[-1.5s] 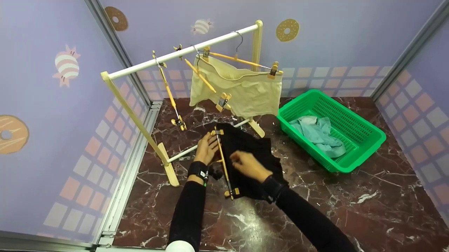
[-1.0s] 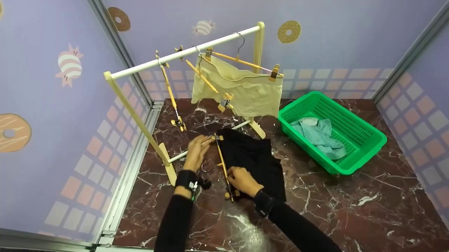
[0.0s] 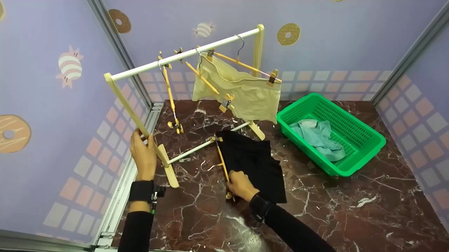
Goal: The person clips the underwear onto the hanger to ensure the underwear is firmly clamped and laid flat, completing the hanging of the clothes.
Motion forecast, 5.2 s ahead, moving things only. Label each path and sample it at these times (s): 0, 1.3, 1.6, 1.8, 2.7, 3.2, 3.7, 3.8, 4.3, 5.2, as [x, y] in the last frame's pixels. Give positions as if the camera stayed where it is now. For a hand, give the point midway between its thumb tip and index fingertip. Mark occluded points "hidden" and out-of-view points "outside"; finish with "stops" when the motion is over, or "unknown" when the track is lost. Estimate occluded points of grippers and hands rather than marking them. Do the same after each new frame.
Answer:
black underwear: [253, 164] [248, 127] [241, 115] [237, 110] [237, 94] [236, 94] [236, 94] [235, 94] [231, 99] [231, 99]
wooden clip hanger: [223, 165] [243, 100] [238, 81] [234, 70] [241, 64] [240, 64] [240, 66] [240, 66] [235, 70] [235, 70]
right hand: [227, 179] [252, 113] [248, 96] [243, 82] [243, 73] [242, 72] [238, 79] [238, 79] [260, 90] [286, 167]

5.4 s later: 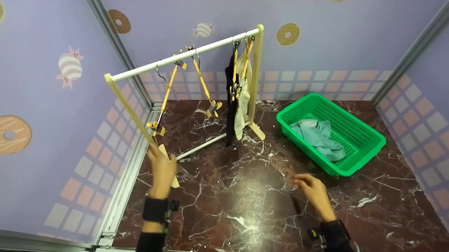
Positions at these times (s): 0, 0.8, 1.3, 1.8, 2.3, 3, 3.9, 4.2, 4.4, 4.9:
teal underwear: [321, 140] [321, 140] [321, 140] [321, 140] [321, 140] [323, 142] [336, 146] [334, 140] [334, 139] [289, 143]
left hand: [161, 146] [251, 170] [267, 163] [271, 160] [288, 153] [320, 151] [316, 129] [316, 114] [315, 109] [270, 112]
right hand: [293, 175] [350, 178] [347, 162] [343, 163] stops

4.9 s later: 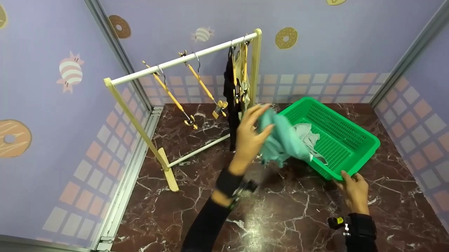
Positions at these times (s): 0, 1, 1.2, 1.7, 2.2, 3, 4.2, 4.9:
teal underwear: [282, 139] [248, 176] [249, 176] [249, 177] [248, 177] [265, 180] [247, 190] [254, 189]
left hand: [268, 114] [236, 163] [241, 161] [240, 165] [237, 164] [209, 153] [217, 183] [228, 173]
right hand: [340, 166] [343, 163] [300, 166] [266, 171] [272, 163] [318, 140] [274, 165] [238, 181]

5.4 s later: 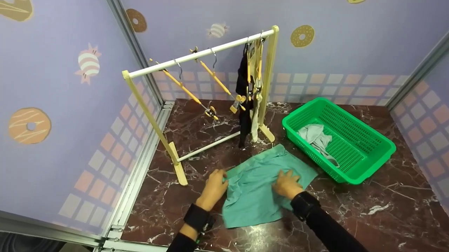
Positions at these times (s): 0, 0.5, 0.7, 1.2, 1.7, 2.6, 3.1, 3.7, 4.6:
teal underwear: [261, 188] [275, 187] [274, 187] [277, 182] [272, 180] [278, 180] [280, 182] [279, 183] [276, 188]
left hand: [226, 176] [241, 199] [240, 192] [254, 212] [260, 202] [261, 210] [262, 211] [253, 192] [154, 122]

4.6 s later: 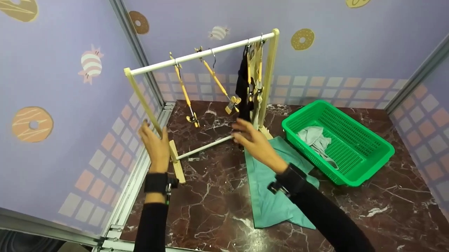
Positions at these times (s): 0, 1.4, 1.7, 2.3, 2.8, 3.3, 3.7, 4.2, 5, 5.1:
wooden clip hanger: [215, 78] [218, 81] [216, 79] [225, 89] [246, 130] [255, 171] [244, 167] [240, 169] stops
left hand: [155, 122] [155, 124] [154, 124] [155, 124] [155, 124] [155, 124] [155, 124] [156, 124] [189, 158] [210, 173]
right hand: [234, 125] [227, 97] [227, 96] [239, 111] [257, 150] [255, 178] [245, 182] [240, 189] [248, 181] [248, 190]

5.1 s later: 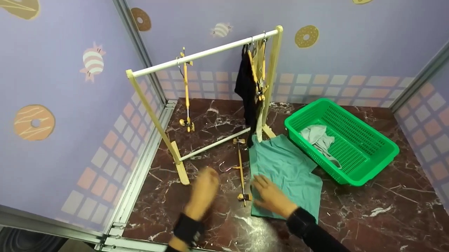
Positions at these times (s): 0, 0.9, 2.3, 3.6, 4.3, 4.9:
left hand: [212, 171] [239, 191] [242, 189] [243, 195] [236, 179] [233, 148]
right hand: [250, 188] [255, 202] [258, 189] [258, 164] [256, 148] [260, 143]

